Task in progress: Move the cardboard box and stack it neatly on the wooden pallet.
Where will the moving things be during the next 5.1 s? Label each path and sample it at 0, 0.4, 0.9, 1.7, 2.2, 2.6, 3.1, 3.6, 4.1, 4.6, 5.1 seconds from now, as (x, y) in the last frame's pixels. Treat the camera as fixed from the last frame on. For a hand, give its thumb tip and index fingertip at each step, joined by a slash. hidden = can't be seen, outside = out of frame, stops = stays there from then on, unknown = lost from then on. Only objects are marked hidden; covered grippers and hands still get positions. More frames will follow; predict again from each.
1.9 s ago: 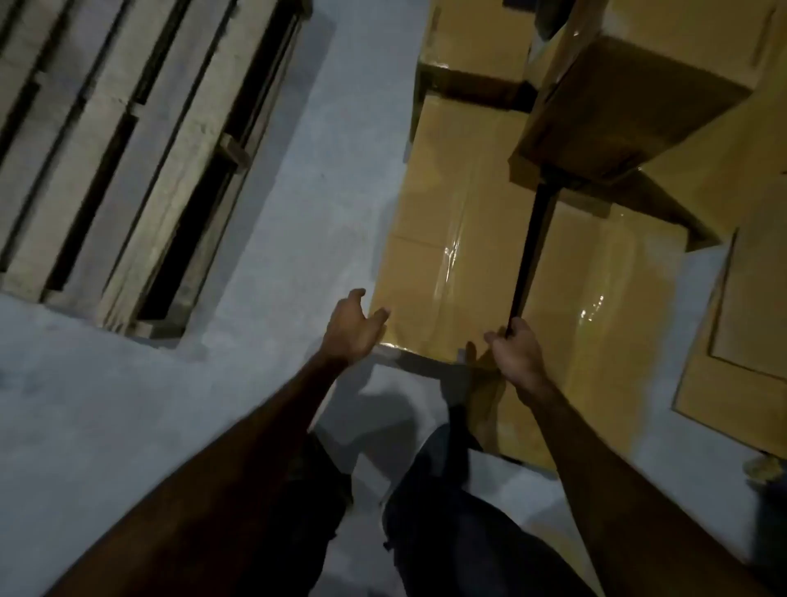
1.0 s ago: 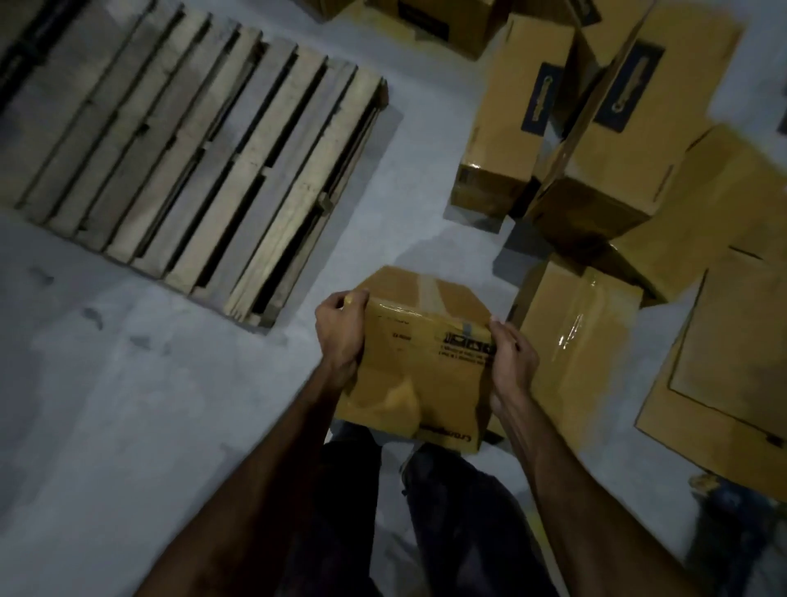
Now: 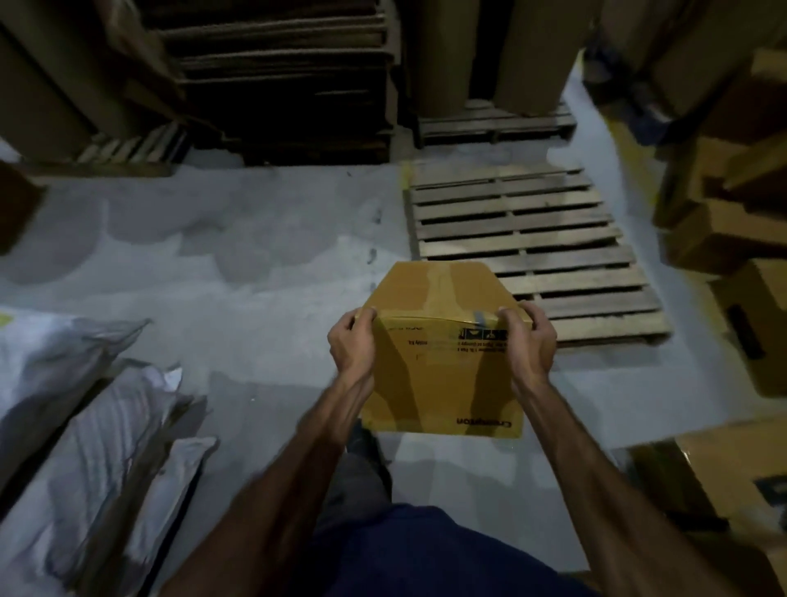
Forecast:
long cardboard box with yellow tape: (443, 342) (378, 247) (380, 174) (396, 106) (430, 121) (441, 151) (445, 164) stops
left hand: (373, 311)/(378, 314) (316, 219)/(322, 224) (331, 143)/(336, 153) (378, 78)/(380, 86) (407, 109)/(413, 106) (404, 142)/(412, 137) (404, 152)/(410, 145) (406, 165)/(397, 155) (405, 177)/(400, 180) (405, 177)/(401, 184) (410, 170)/(409, 178)
right hand: (504, 307)/(520, 301) (427, 210)/(443, 209) (424, 141)/(435, 146) (429, 111)/(439, 112) (431, 149)/(450, 145) (410, 176)/(422, 167) (400, 177)/(409, 170) (432, 181)/(435, 174) (494, 173)/(508, 174) (502, 167)/(507, 173) (503, 160)/(511, 167)

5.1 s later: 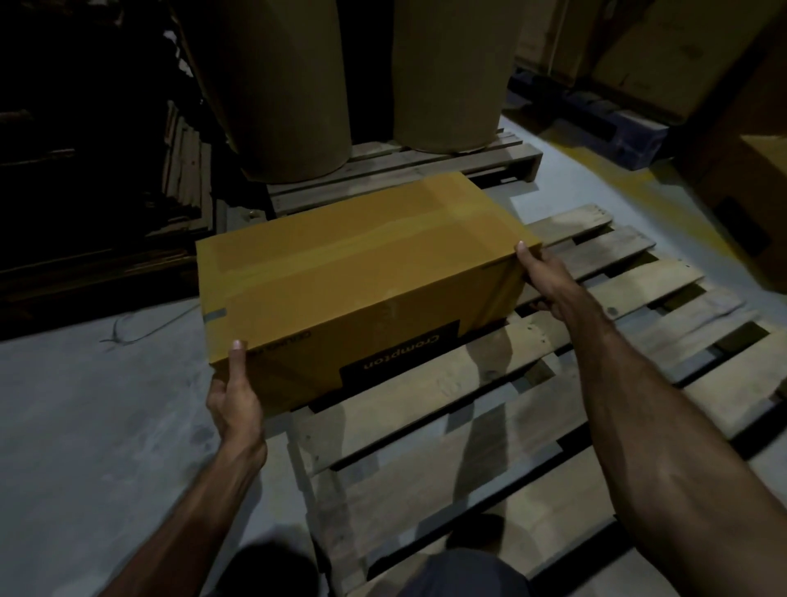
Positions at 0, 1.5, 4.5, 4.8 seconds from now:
long cardboard box with yellow tape: (366, 287) (400, 271) (411, 286) (381, 288)
left hand: (231, 342)/(245, 358) (238, 369)/(269, 379) (215, 266)/(242, 289) (191, 279)/(210, 310)
right hand: (518, 238)/(525, 249) (353, 350)/(382, 360) (200, 270)/(233, 254) (275, 281)/(303, 273)

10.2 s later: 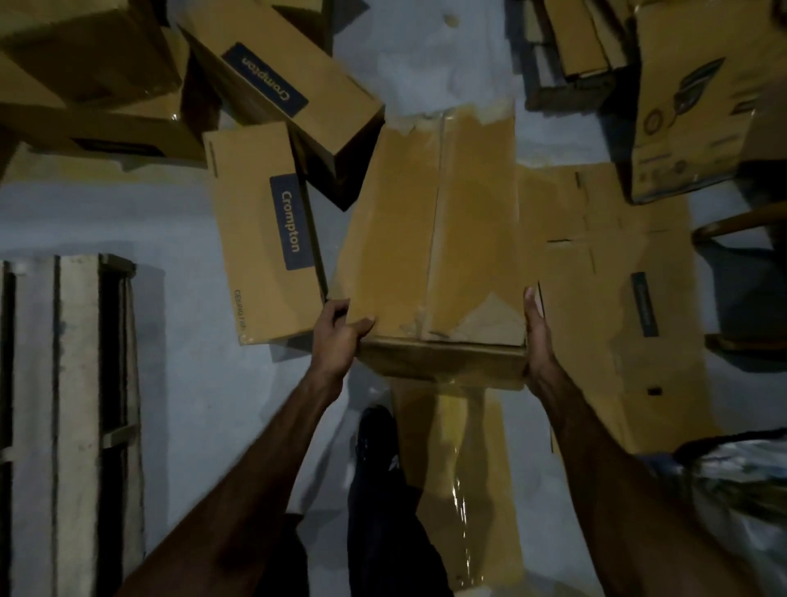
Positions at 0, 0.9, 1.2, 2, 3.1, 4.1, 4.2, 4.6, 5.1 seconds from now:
Crompton cardboard box with torn corners: (437, 246) (173, 276) outside outside outside outside outside outside outside
right hand: (523, 291)/(499, 296) (245, 363)/(141, 427) outside unknown

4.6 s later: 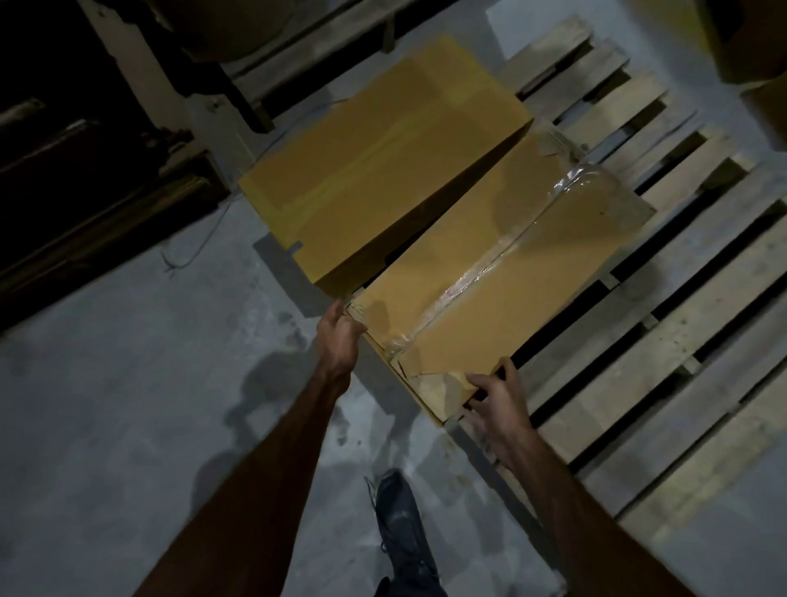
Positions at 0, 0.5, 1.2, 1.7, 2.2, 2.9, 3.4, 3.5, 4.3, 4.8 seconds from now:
Crompton cardboard box with torn corners: (492, 271) (489, 263) (478, 259) (478, 257) (475, 256) (477, 265) (476, 262) (476, 262) (462, 270) (462, 270)
left hand: (364, 335)/(343, 307) (343, 322)/(334, 295) (334, 321)/(323, 287) (343, 319)/(311, 291) (344, 319)/(314, 287) (355, 295)/(327, 262) (355, 298)/(329, 259) (355, 299)/(329, 259) (496, 537)/(416, 451) unknown
right hand: (466, 381)/(497, 355) (444, 371)/(485, 351) (432, 363)/(476, 347) (432, 365)/(469, 345) (433, 366)/(445, 349) (482, 332)/(519, 323) (473, 322)/(506, 308) (477, 325)/(506, 311) (659, 471)/(646, 407) unknown

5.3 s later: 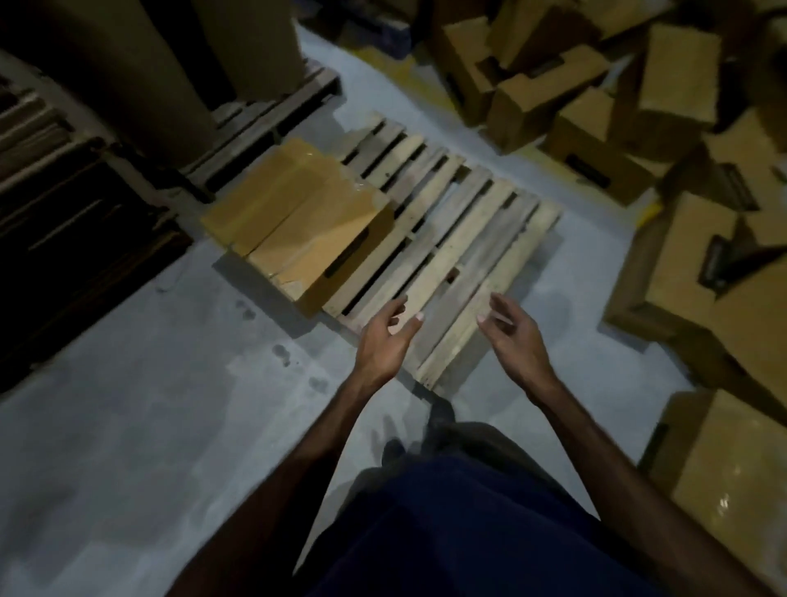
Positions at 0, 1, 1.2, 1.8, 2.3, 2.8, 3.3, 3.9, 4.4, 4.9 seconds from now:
Crompton ceiling fan cardboard box: (670, 265) (670, 265) (670, 265) (670, 265) (670, 265) (670, 259) (640, 250) (610, 257) (670, 288) (645, 305)
left hand: (421, 312)/(408, 296) (745, 375)/(708, 346) outside outside outside/(758, 263) (740, 309)/(702, 288) (679, 281)/(652, 258) (626, 276)/(605, 272) (689, 241)/(688, 246) (712, 279)/(694, 288)
right hand: (479, 315)/(491, 293) outside outside outside outside (737, 308)/(734, 311) (697, 299)/(694, 308) (668, 291)/(665, 288) (769, 223)/(752, 231) (778, 223)/(766, 234)

